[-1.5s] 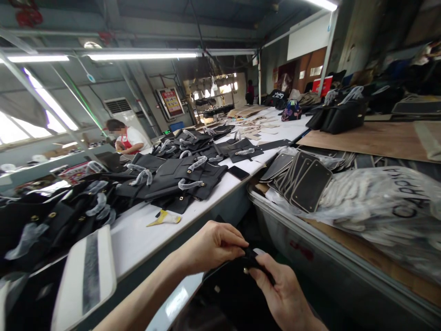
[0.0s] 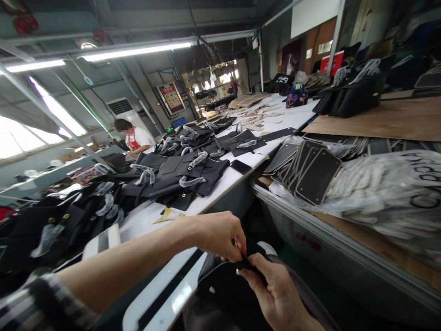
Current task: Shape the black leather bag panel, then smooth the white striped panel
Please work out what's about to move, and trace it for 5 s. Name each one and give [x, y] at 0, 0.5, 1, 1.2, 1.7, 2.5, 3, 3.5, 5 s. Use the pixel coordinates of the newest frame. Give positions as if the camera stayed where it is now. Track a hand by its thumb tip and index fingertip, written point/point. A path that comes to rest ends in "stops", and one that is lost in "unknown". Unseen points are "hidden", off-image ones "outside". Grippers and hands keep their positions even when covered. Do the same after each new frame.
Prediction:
black leather bag with studded base panel: [231, 296] [231, 298] [226, 292] [229, 296] [226, 291] [221, 290] [223, 289] [222, 290] [229, 282]
left hand: [236, 258]/[245, 263] [236, 264]/[239, 266] [229, 253]/[240, 260] [232, 260]/[237, 261] [227, 256]/[239, 255] [225, 257]/[235, 254] [223, 257]/[234, 256] [223, 258]/[234, 259] [231, 259]/[239, 240]
right hand: [245, 270]/[248, 282] [243, 273]/[245, 282] [241, 268]/[244, 280] [240, 267]/[242, 277] [240, 265]/[244, 275] [238, 270]/[233, 265] [239, 269]/[235, 265] [239, 272]/[234, 268] [242, 259]/[238, 254]

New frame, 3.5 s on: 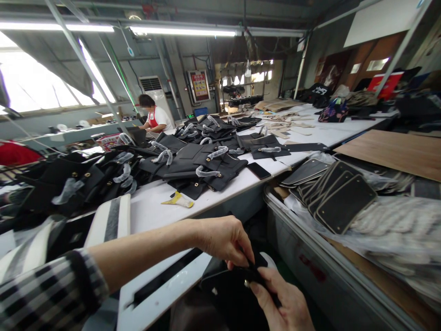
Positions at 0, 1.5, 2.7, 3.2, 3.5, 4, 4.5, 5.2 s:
black leather bag with studded base panel: [237, 302] [247, 296] [248, 271] [265, 270] [273, 285] [274, 275] [267, 271] [251, 299]
left hand: [245, 268]/[254, 272] [255, 272]/[264, 253] [226, 264]/[221, 251] unknown
right hand: [256, 287]/[251, 280] [262, 274]/[257, 267] [271, 255]/[272, 263] [286, 250]/[290, 254] [293, 236]/[301, 252] [294, 228]/[296, 247] [286, 245]/[288, 255] [262, 266]/[262, 274]

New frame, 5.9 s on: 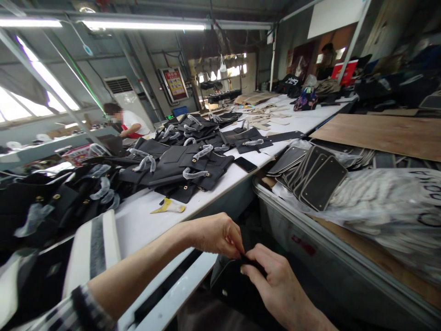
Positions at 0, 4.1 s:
black leather bag with studded base panel: [240, 294] [251, 245]
right hand: [248, 264]/[247, 273] [269, 234]/[268, 234]

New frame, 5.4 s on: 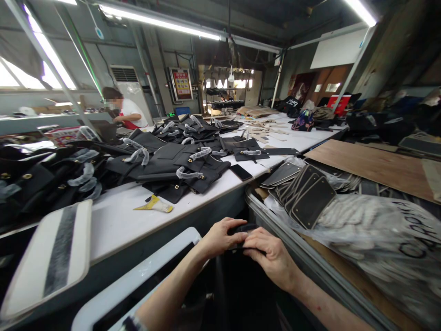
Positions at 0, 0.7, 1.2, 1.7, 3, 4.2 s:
black leather bag with studded base panel: [248, 285] [260, 297] [262, 301] [253, 298] [248, 270] [243, 271]
left hand: [246, 238]/[246, 224] [264, 253]/[268, 233] [269, 263]/[267, 233] [253, 249]/[252, 227] [242, 234]/[238, 227] [228, 239]/[224, 239]
right hand: [246, 251]/[242, 253] [287, 319]/[271, 313] [280, 287]/[266, 278] unknown

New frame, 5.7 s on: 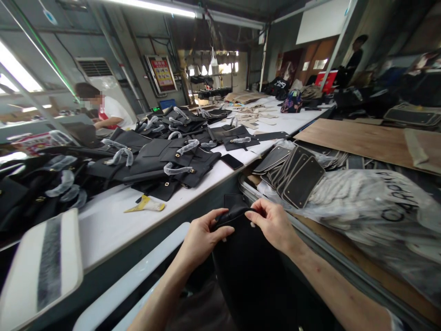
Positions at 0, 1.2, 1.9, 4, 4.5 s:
black leather bag with studded base panel: [248, 271] [256, 260] [253, 283] [280, 263] [257, 251]
left hand: [232, 228]/[228, 212] [243, 237]/[241, 234] [232, 230]/[228, 231] [237, 235]/[229, 226] [250, 215]/[247, 206]
right hand: [247, 212]/[253, 217] [250, 230]/[253, 227] [291, 241]/[286, 238] unknown

